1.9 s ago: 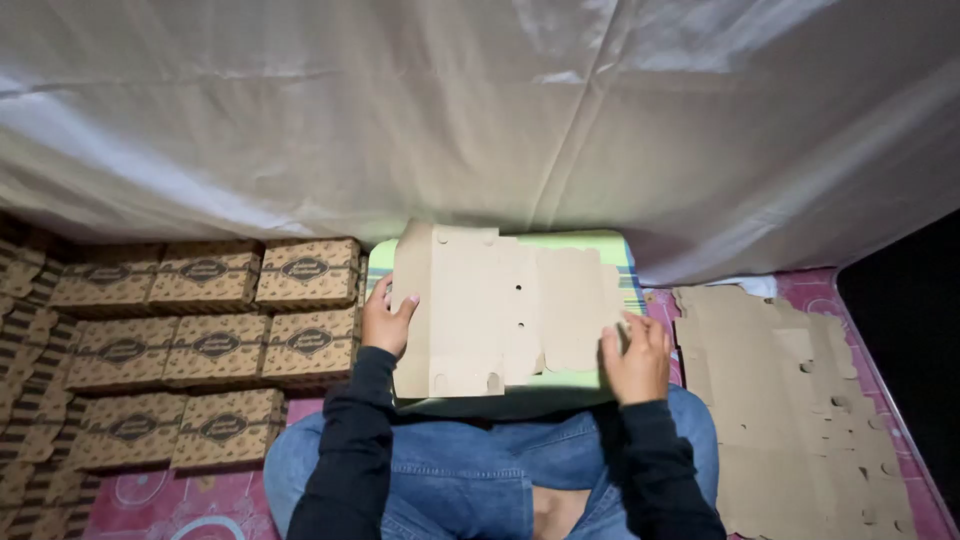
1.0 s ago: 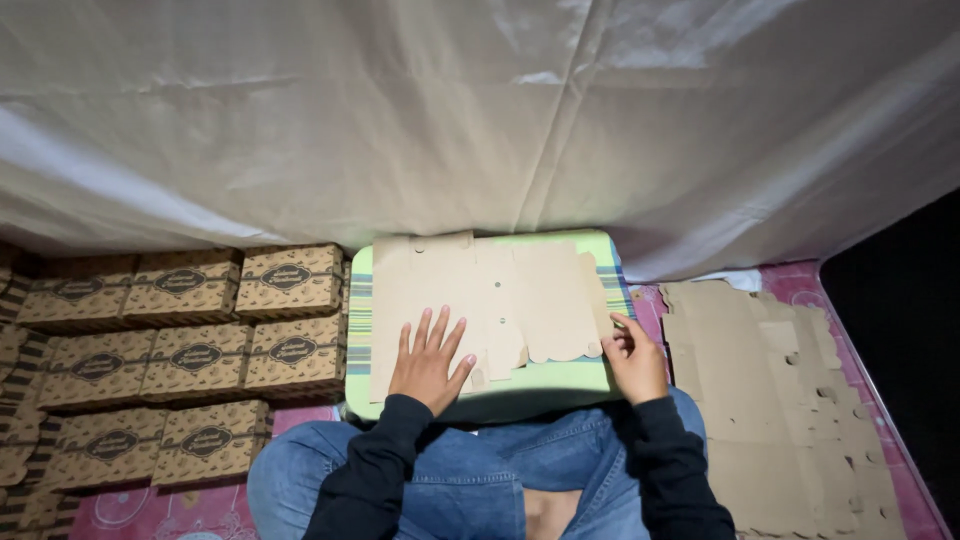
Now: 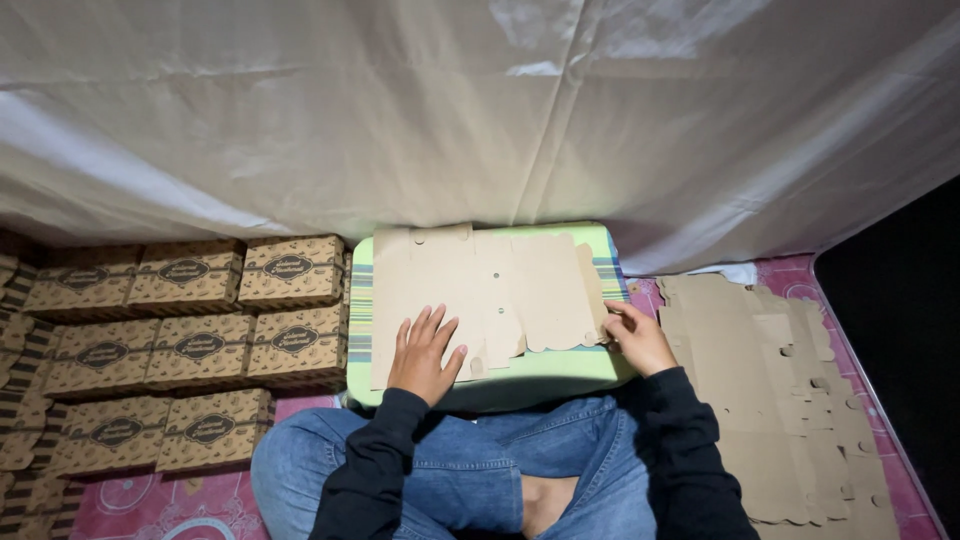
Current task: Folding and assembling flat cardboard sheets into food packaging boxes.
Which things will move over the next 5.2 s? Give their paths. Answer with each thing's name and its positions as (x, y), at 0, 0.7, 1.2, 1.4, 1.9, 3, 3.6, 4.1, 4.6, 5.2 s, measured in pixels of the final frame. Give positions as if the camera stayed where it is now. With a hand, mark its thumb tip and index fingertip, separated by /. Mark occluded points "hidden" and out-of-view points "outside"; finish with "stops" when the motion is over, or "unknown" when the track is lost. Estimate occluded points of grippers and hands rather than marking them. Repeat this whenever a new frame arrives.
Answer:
brown printed cardboard box blank: (487, 300) (487, 285) (467, 317) (468, 320) (483, 314) outside (890, 523) stops
brown printed cardboard box blank: (735, 393) (735, 393) (735, 393) (735, 393) (735, 393) (735, 393) (754, 379) (795, 302) (541, 313) (480, 317)
left hand: (462, 349)/(454, 320) (402, 341)/(348, 311) (422, 344)/(414, 311) (416, 342)/(412, 317) (420, 341)/(417, 313) (537, 346)/(538, 319) (698, 348)/(699, 330) (688, 288)/(700, 289) (462, 328)/(458, 310) (400, 323)/(385, 300)
right hand: (607, 318)/(604, 304) (607, 304)/(608, 284) (508, 337)/(508, 316) (477, 351)/(483, 321) (528, 332)/(546, 302) outside (686, 365)/(707, 354) (777, 363)/(776, 334) (561, 403)/(548, 375) (591, 321)/(610, 305)

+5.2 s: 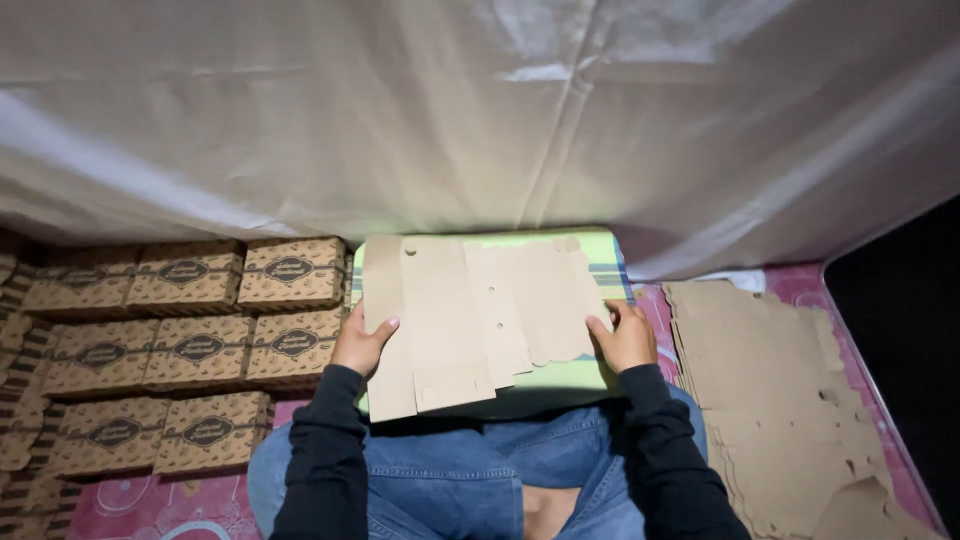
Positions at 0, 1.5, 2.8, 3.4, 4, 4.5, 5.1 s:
brown printed cardboard box blank: (477, 315) (464, 346) (491, 324) (496, 317) (493, 321) (498, 325) (497, 337)
left hand: (396, 320)/(381, 297) (400, 418)/(357, 407) (476, 446)/(462, 441) (468, 402)/(482, 372) (440, 413)/(437, 372) (424, 437)/(417, 430) (439, 453)/(416, 443)
right hand: (590, 319)/(609, 304) (577, 323)/(592, 290) (544, 426)/(539, 410) (526, 398)/(506, 368) (562, 404)/(563, 363) (604, 410)/(604, 395) (582, 434)/(602, 419)

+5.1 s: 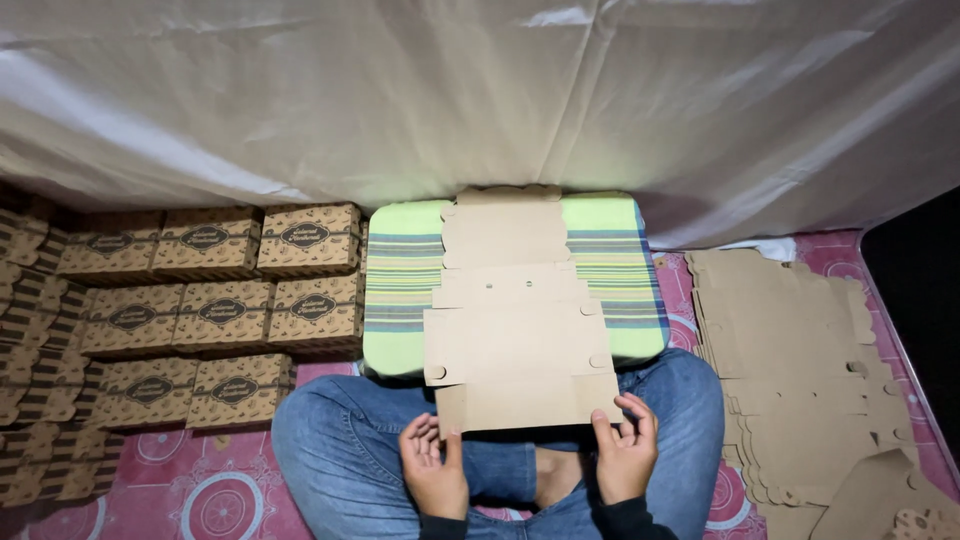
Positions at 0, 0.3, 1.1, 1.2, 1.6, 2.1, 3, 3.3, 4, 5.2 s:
brown printed cardboard box blank: (513, 315) (514, 314) (509, 302) (507, 301) (512, 299) (511, 300) (515, 298) stops
left hand: (453, 429)/(430, 418) (475, 431)/(466, 417) (468, 351)/(464, 340) (462, 347)/(456, 336) (464, 348)/(452, 339) (440, 374)/(426, 364) (461, 370)/(454, 352) (457, 370)/(450, 355) (456, 373)/(459, 360) (460, 358)/(448, 339)
right hand: (598, 414)/(620, 400) (570, 426)/(584, 409) (575, 353)/(587, 339) (558, 364)/(559, 354) (465, 381)/(467, 368) (464, 382)/(466, 373) (470, 391)/(468, 374) (471, 391)/(467, 374) (469, 392)/(466, 374) (632, 362)/(639, 353)

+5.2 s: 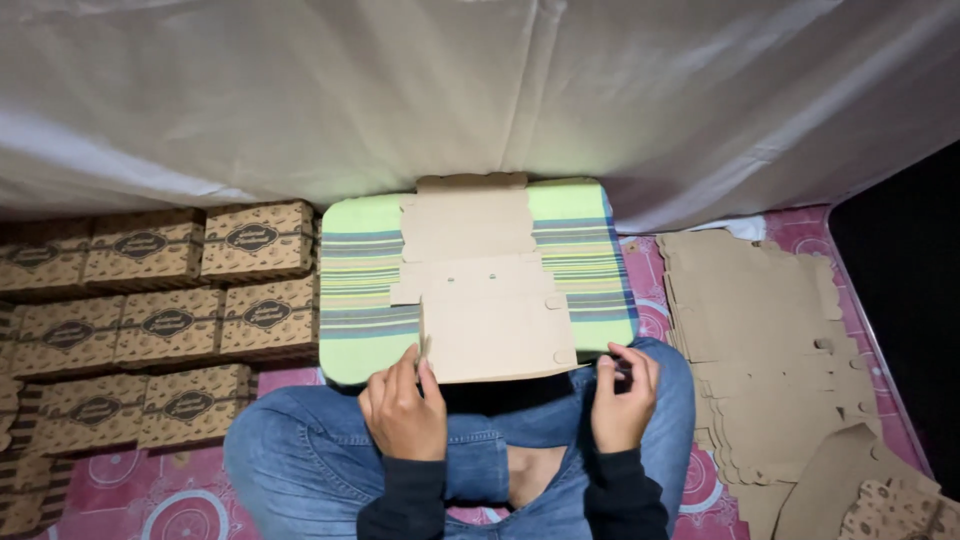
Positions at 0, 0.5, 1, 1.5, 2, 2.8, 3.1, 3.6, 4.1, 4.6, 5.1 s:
brown printed cardboard box blank: (480, 293) (480, 300) (478, 303) (476, 302) (474, 306) (474, 309) (475, 302) (475, 302) (476, 302) (476, 319) (479, 317)
left hand: (426, 365)/(412, 345) (545, 372)/(540, 354) (539, 382)/(529, 354) (538, 381)/(528, 358) (538, 383)/(534, 359) (450, 353)/(402, 319) (440, 340)/(384, 288) (431, 332)/(413, 274) (439, 332)/(427, 300) (427, 319)/(424, 298) (511, 297)/(510, 289)
right hand: (604, 357)/(612, 347) (574, 362)/(586, 342) (554, 351)/(561, 328) (544, 355)/(553, 333) (549, 354)/(550, 350) (559, 328)/(578, 304) (522, 305)/(564, 262) (539, 310)/(543, 258) (524, 309)/(527, 281) (532, 296)/(531, 281) (530, 302)/(532, 291)

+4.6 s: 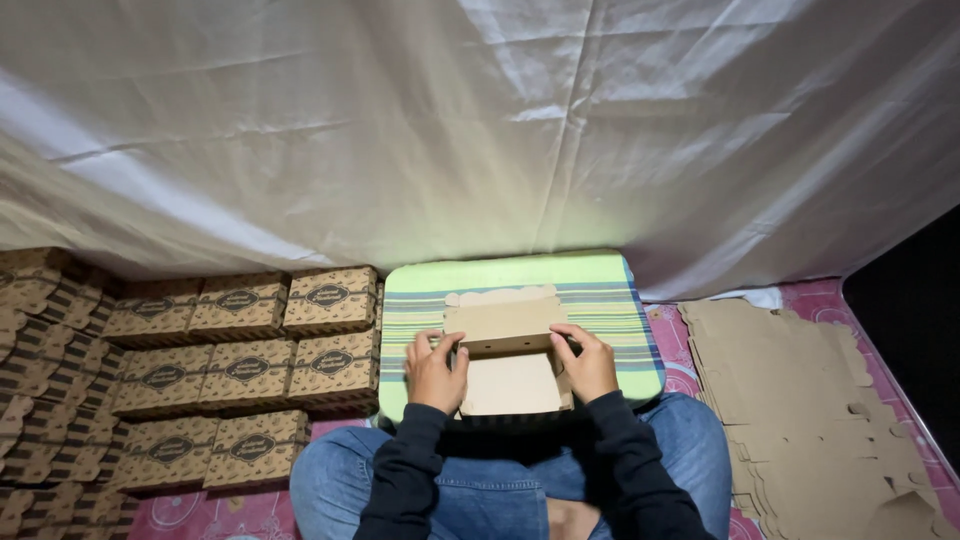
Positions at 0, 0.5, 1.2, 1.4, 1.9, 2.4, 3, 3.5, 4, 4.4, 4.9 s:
left hand: (465, 354)/(463, 337) (536, 340)/(535, 333) (464, 374)/(457, 342) (462, 373)/(444, 343) (461, 370)/(448, 353) (460, 370)/(448, 358) (463, 375)/(453, 357) (461, 373)/(459, 366) (471, 373)/(463, 364) (462, 370)/(462, 363) (520, 361)/(512, 354)
right hand: (554, 337)/(553, 325) (553, 343)/(555, 334) (466, 361)/(474, 359) (468, 359)/(471, 354) (477, 366)/(471, 363) (475, 371)/(470, 366) (469, 377)/(470, 370) (472, 376)/(471, 371) (481, 373)/(478, 366) (554, 359)/(555, 350) (571, 380)/(578, 362)

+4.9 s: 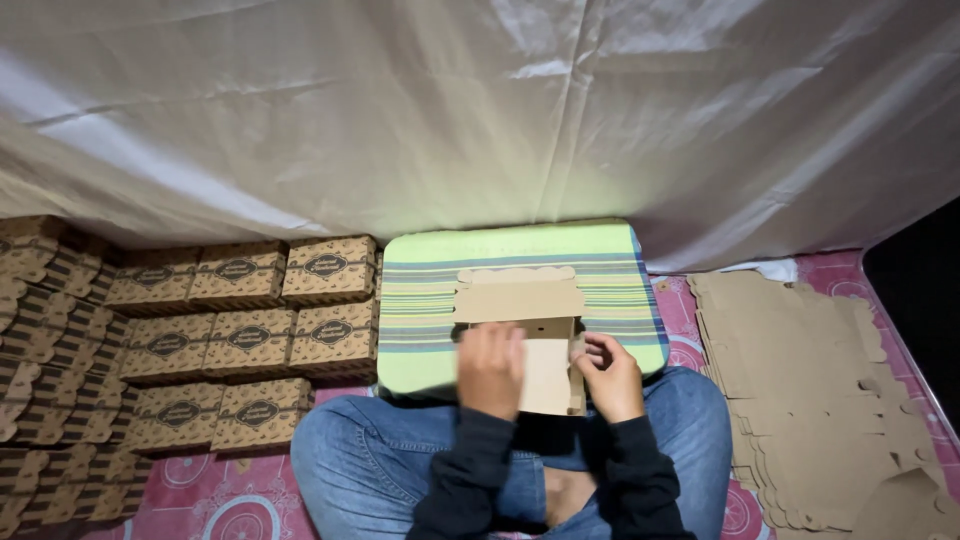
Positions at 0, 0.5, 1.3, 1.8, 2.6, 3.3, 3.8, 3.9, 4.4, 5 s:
brown printed cardboard box blank: (519, 333) (529, 334) (527, 338) (522, 338) (528, 345) (523, 361) (507, 371) (501, 377) (512, 385) (517, 390)
left hand: (520, 335)/(512, 329) (570, 335)/(570, 331) (580, 351)/(568, 336) (575, 356)/(559, 340) (459, 329)/(436, 308) (465, 304)/(453, 288) (566, 301)/(544, 299) (566, 304)/(546, 306) (539, 324)/(538, 328) (555, 350)/(547, 335)
right hand: (575, 354)/(583, 335) (587, 345)/(595, 330) (590, 343)/(588, 333) (582, 343)/(583, 331) (590, 344)/(595, 337) (577, 294)/(583, 275) (573, 312)/(575, 295) (573, 321)/(583, 298) (568, 328)/(574, 317) (568, 338)/(571, 328)

